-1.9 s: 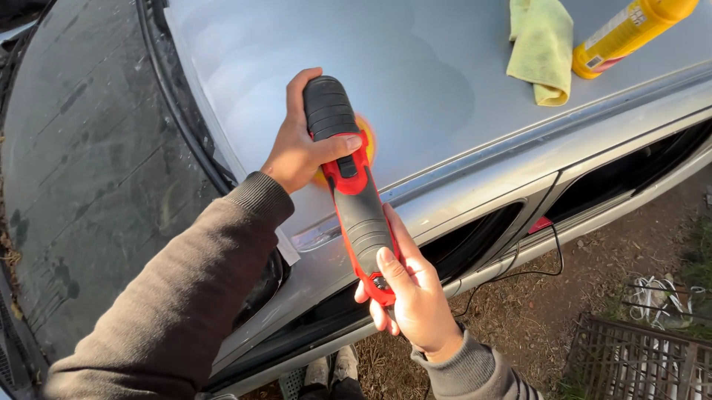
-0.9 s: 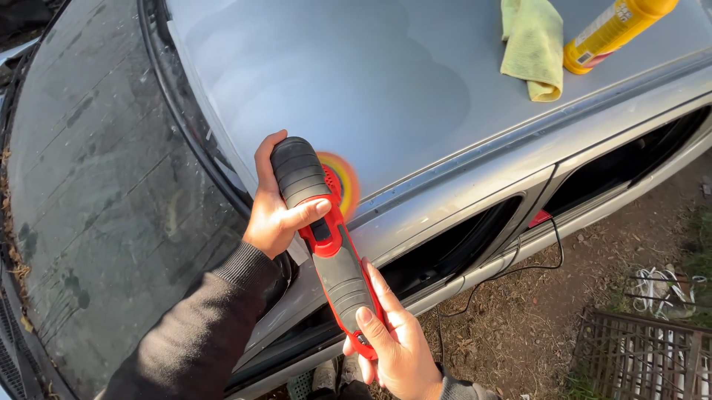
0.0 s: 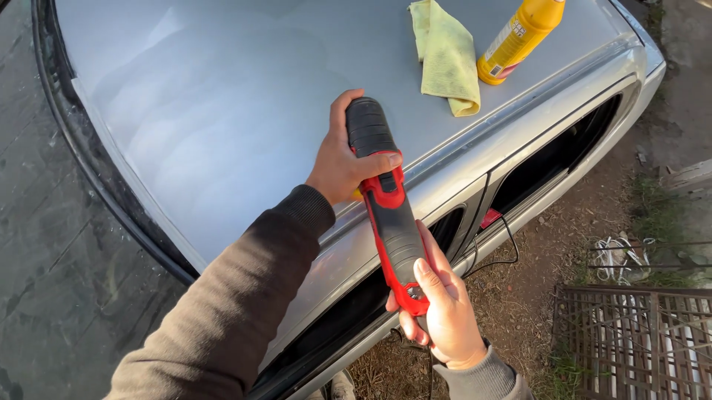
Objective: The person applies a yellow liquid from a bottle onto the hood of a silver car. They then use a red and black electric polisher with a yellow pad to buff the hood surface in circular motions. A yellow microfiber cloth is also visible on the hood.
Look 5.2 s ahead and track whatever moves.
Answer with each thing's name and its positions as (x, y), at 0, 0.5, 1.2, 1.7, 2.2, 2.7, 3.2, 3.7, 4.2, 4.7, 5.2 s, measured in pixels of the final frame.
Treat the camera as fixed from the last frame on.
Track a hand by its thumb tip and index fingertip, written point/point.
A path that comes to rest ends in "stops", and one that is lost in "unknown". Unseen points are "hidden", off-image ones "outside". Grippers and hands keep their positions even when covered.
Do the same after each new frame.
red and black electric polisher: (388, 202) (414, 154) (307, 41) (263, 3) (238, 22) (296, 72) (354, 141) (396, 207) (343, 203) (274, 147) (232, 98)
left hand: (396, 159)/(362, 91) (425, 110)/(395, 47) outside outside outside (287, 22)/outside (351, 90)/(312, 39) (402, 162)/(362, 96) (341, 155)/(305, 90) (266, 93)/(236, 41) (225, 46)/(200, 5)
right hand: (420, 261)/(414, 224) (444, 200)/(438, 172) (325, 60)/(328, 50) (286, 17)/(286, 9) (274, 43)/(262, 26) (336, 113)/(327, 90) (401, 199)/(387, 167) (434, 274)/(424, 234) (381, 266)/(379, 227) (311, 205)/(313, 169) (242, 148)/(267, 120)

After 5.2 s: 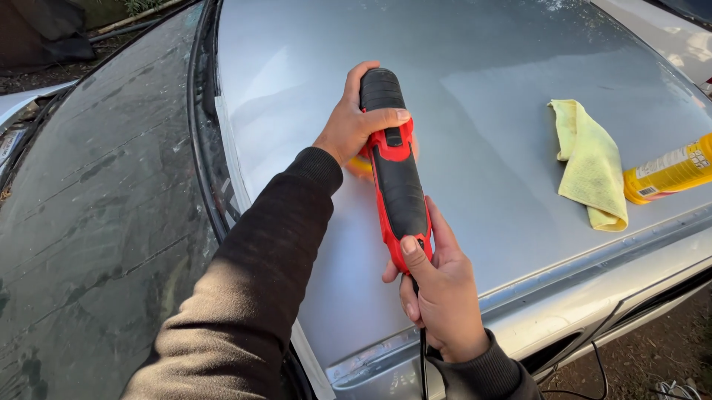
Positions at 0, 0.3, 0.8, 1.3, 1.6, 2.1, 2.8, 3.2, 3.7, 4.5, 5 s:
red and black electric polisher: (394, 167) (367, 121) (347, 80) (339, 101) (356, 155) (406, 259) (422, 385) (376, 372) (303, 236) (253, 94) (233, 112)
left hand: (404, 114)/(377, 62) (375, 71)/(353, 29) (347, 35)/outside (334, 53)/(310, 12) (354, 98)/(324, 51) (410, 203)/(368, 131) (428, 344)/(382, 236) (381, 324)/(341, 224) (304, 178)/(275, 113) (244, 39)/(245, 27) (221, 61)/(207, 30)
right hand: (409, 234)/(423, 199) (392, 173)/(402, 147) (370, 120)/(372, 101) (382, 156)/(367, 129) (406, 221)/(390, 184) (463, 350)/(440, 296) outside outside/(413, 389) (340, 318)/(336, 261) (285, 142)/(281, 112) (266, 162)/(262, 130)

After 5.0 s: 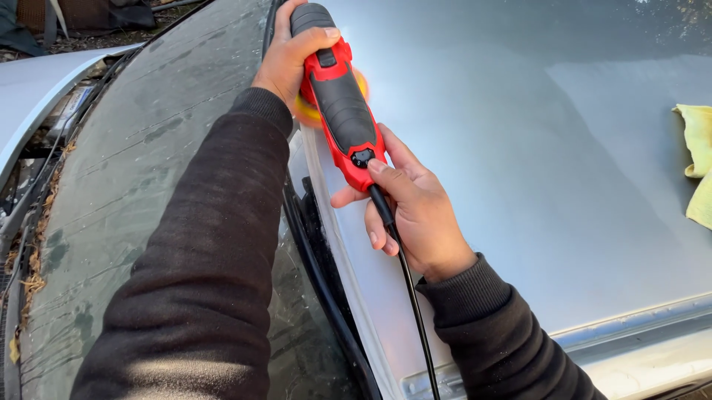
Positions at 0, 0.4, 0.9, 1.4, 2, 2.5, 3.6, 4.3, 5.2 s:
red and black electric polisher: (336, 96) (346, 148) (379, 246) (433, 365) outside (415, 317) outside outside (647, 375)
left hand: (328, 38)/(311, 2) (336, 82)/(310, 35) (379, 178)/(338, 109) (434, 305)/(380, 206) (471, 391)/(406, 267) (413, 248)/(366, 164) outside/(402, 291) (682, 368)/(609, 241) (685, 321)/(620, 207)
right hand: (380, 158)/(369, 119) (388, 234)/(378, 180) (443, 369)/(424, 292) outside outside outside/(459, 362) outside outside outside

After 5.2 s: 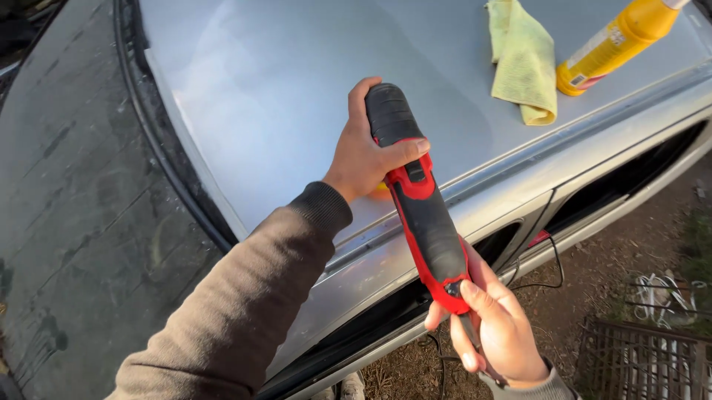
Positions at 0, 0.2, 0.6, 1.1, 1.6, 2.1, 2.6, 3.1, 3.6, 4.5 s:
red and black electric polisher: (417, 196) (358, 235) (261, 254) (348, 174) (463, 86) (338, 131) (208, 186) (281, 99) (403, 44) (191, 97)
left hand: (422, 147)/(381, 79) (359, 187)/(315, 116) (248, 205)/(200, 146) (349, 120)/(311, 60) (473, 35)/outside (338, 81)/(302, 29) (195, 134)/(155, 87) (274, 45)/(242, 0) outside (171, 43)/(143, 11)
right hand: (468, 276)/(444, 237) (412, 318)/(396, 271) (323, 335)/(318, 280) (392, 251)/(376, 213) (503, 153)/(484, 129) (388, 194)/(372, 162) (253, 241)/(252, 197) (317, 158)/(312, 128) (438, 92)/(420, 75) (230, 130)/(228, 102)

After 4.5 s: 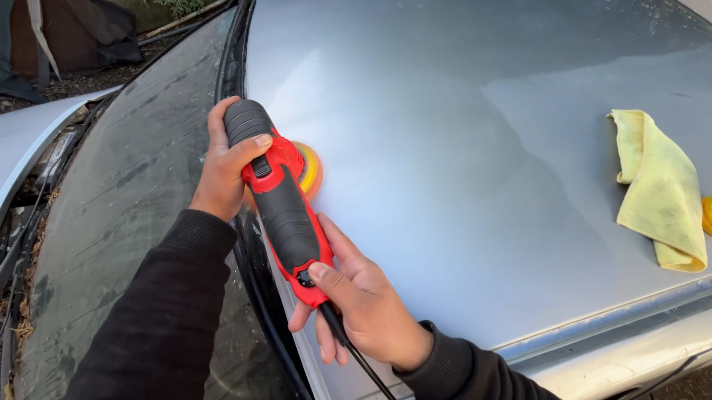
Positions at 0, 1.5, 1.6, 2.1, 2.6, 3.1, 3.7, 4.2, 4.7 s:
red and black electric polisher: (277, 200) (391, 104) (359, 106) (290, 154) (311, 284) outside outside (382, 244) (362, 121)
left hand: (267, 136)/(243, 97) (393, 53)/(374, 20) (357, 57)/(338, 24) (271, 104)/(245, 74) (288, 216)/(249, 163) outside/(310, 323) (497, 386)/(416, 271) (377, 180)/(336, 121) (350, 65)/(334, 28)
right hand: (321, 261)/(318, 211) (439, 173)/(419, 147) (410, 180)/(393, 152) (354, 229)/(331, 200) (373, 394)/(357, 394) outside outside (430, 354)/(415, 286) (414, 213)/(405, 163)

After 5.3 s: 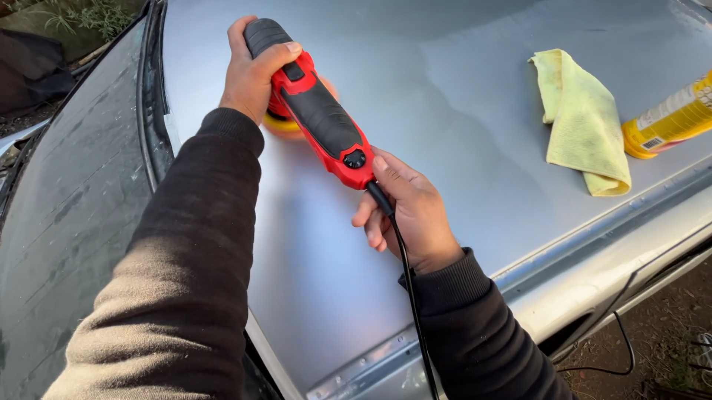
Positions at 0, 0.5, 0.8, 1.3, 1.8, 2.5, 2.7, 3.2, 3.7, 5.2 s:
red and black electric polisher: (310, 103) (379, 223) (456, 304) (516, 296) (402, 137) (394, 58) (416, 64) (500, 156) (590, 265) (407, 364)
left hand: (292, 52)/(260, 16) (371, 156)/(322, 99) (457, 243)/(389, 163) (519, 236)/(442, 157) (398, 77)/(361, 31) (384, 8)/outside (413, 19)/outside (504, 89)/(463, 32) (602, 203)/(524, 121) (401, 307)/(337, 220)
right hand: (383, 164)/(354, 150) (465, 320)/(427, 304) outside/(501, 390) (600, 393)/(549, 378) (472, 228)/(434, 218) (447, 126)/(418, 117) (471, 125)/(440, 133) (568, 226)/(523, 233) (642, 377)/(604, 307) outside

